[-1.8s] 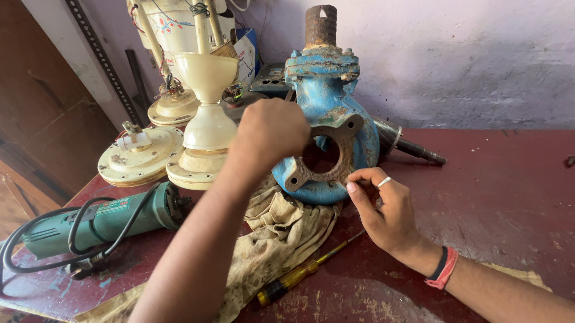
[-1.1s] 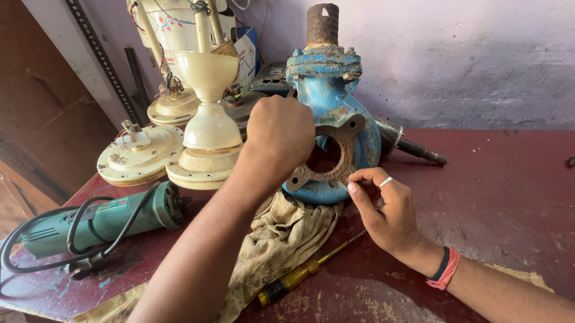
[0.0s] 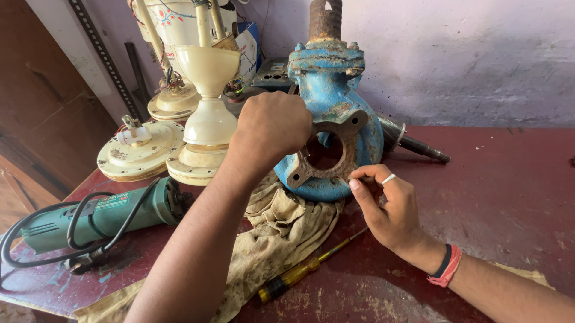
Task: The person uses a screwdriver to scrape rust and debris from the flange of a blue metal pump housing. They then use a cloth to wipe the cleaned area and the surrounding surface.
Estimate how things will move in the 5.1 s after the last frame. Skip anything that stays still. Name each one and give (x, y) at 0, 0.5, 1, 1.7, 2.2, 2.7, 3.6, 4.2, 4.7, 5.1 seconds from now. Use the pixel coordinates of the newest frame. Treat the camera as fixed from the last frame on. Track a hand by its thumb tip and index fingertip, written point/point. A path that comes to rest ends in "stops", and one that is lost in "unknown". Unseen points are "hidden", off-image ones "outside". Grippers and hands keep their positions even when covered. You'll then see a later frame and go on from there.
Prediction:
yellow-handled screwdriver: (301, 271) (301, 271) (301, 271) (301, 271) (301, 271) (301, 271) (301, 271) (301, 271) (294, 281) outside
blue metal pump housing: (331, 119) (331, 119) (331, 119) (331, 119) (331, 119) (331, 119) (331, 119) (331, 119) (331, 119) (329, 101)
left hand: (298, 121)/(292, 124) (300, 115)/(291, 121) (303, 108)/(291, 117) (298, 123)/(293, 120) (298, 125)/(294, 120) (296, 123)/(293, 118) (313, 121)/(292, 115) (431, 163)/(411, 149) (300, 53)/(294, 47) (303, 53)/(294, 44)
right hand: (353, 181)/(353, 179) (354, 181)/(353, 179) (354, 181)/(353, 179) (353, 181)/(352, 179) (354, 182)/(352, 179) (353, 181)/(352, 179) (352, 185)/(353, 182) (337, 249)/(319, 236) (349, 250)/(330, 246) (405, 52)/(406, 40)

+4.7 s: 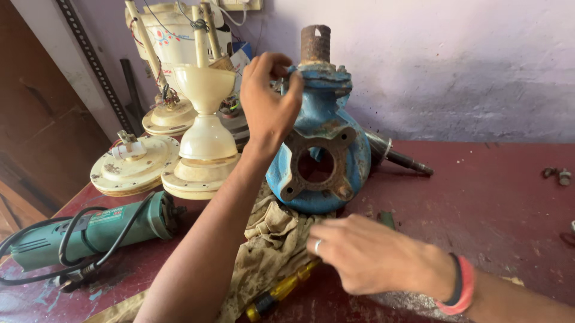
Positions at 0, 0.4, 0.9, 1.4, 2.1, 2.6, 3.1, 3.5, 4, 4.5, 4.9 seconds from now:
yellow-handled screwdriver: (287, 285) (429, 33) (410, 79) (396, 92) (404, 84) (401, 86) (401, 92) (402, 89) (405, 89) (401, 86) (401, 86)
blue metal pump housing: (319, 131) (319, 119) (326, 103) (330, 104) (331, 105) stops
right hand: (338, 255)/(321, 252) (385, 77)/(385, 67) (369, 106)/(371, 102) (360, 106)/(369, 107) (360, 105)/(370, 106) (359, 105)/(368, 107) (361, 107)/(367, 110) (361, 109)/(366, 109) (362, 105)/(365, 106) (355, 107)/(367, 106) (361, 103)/(379, 103)

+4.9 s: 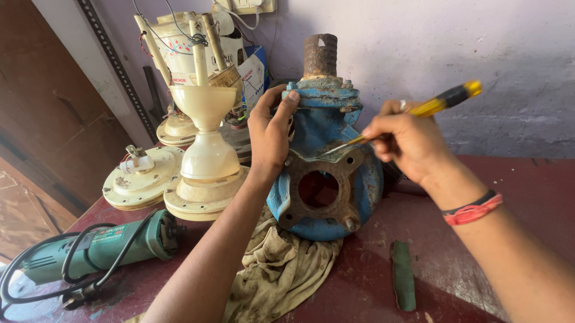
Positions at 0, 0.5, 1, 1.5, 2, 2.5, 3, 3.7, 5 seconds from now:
yellow-handled screwdriver: (417, 111) (423, 108) (422, 107) (409, 114) (396, 69) (393, 70) (393, 71) (406, 82) (410, 84)
right hand: (370, 126)/(391, 127) (367, 127)/(386, 128) (373, 126)/(392, 129) (358, 137)/(360, 133) (375, 99)/(372, 98) (362, 98)/(361, 101) (358, 102)/(357, 104) (368, 111)/(364, 115) (368, 112)/(367, 117)

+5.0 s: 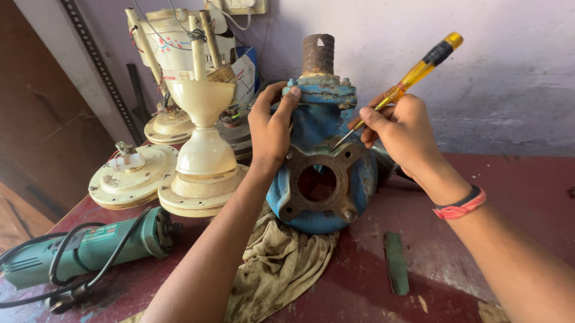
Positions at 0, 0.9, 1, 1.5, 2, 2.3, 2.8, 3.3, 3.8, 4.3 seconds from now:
yellow-handled screwdriver: (402, 85) (398, 93) (399, 94) (397, 98) (412, 93) (413, 107) (420, 111) (436, 109) (437, 129) (415, 131)
left hand: (293, 89)/(291, 87) (290, 88)/(290, 98) (292, 81)/(288, 98) (295, 82)/(303, 67) (291, 79)/(301, 79) (294, 79)/(303, 74) (287, 80)/(298, 71) (305, 84)/(312, 62) stops
right hand: (364, 111)/(363, 116) (362, 117)/(363, 117) (361, 119)/(364, 117) (357, 124)/(360, 125) (370, 117)/(371, 120) (370, 126)/(369, 128) (370, 128)/(369, 131) (385, 137)/(384, 138) (388, 145)/(389, 145) (368, 144)/(369, 145)

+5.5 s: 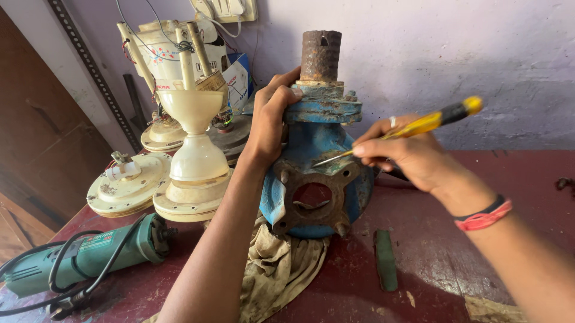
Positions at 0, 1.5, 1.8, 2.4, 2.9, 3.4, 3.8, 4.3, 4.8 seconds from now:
yellow-handled screwdriver: (409, 130) (413, 130) (395, 135) (404, 121) (395, 113) (389, 116) (402, 109) (393, 116) (389, 119)
left hand: (294, 92)/(304, 67) (294, 84)/(303, 69) stops
right hand: (363, 147)/(365, 150) (370, 139)/(380, 148) (358, 142)/(360, 146) (358, 133)/(365, 138) (353, 133)/(358, 139) (352, 134)/(355, 138) (356, 133)/(361, 137) (356, 133)/(359, 137) (351, 135)/(356, 141)

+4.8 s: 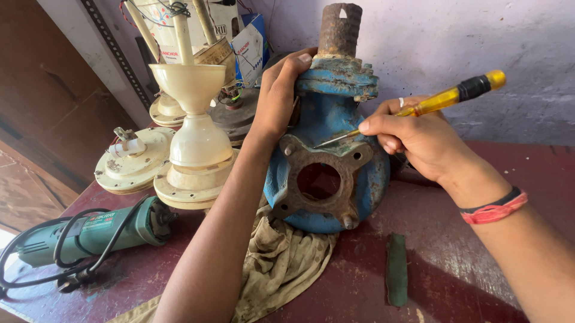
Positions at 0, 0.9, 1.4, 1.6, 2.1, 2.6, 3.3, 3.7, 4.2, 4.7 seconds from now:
yellow-handled screwdriver: (422, 108) (427, 105) (450, 104) (431, 116) (452, 98) (454, 102) (426, 131) (442, 116) (430, 122) (476, 98)
right hand: (372, 126)/(378, 133) (372, 124)/(381, 130) (388, 125)/(388, 136) (372, 129)/(374, 141) (389, 121)/(392, 135) (387, 126)/(390, 139) (363, 143)/(357, 142) (368, 139)/(364, 142) (371, 136)/(367, 142) (396, 131)/(395, 139)

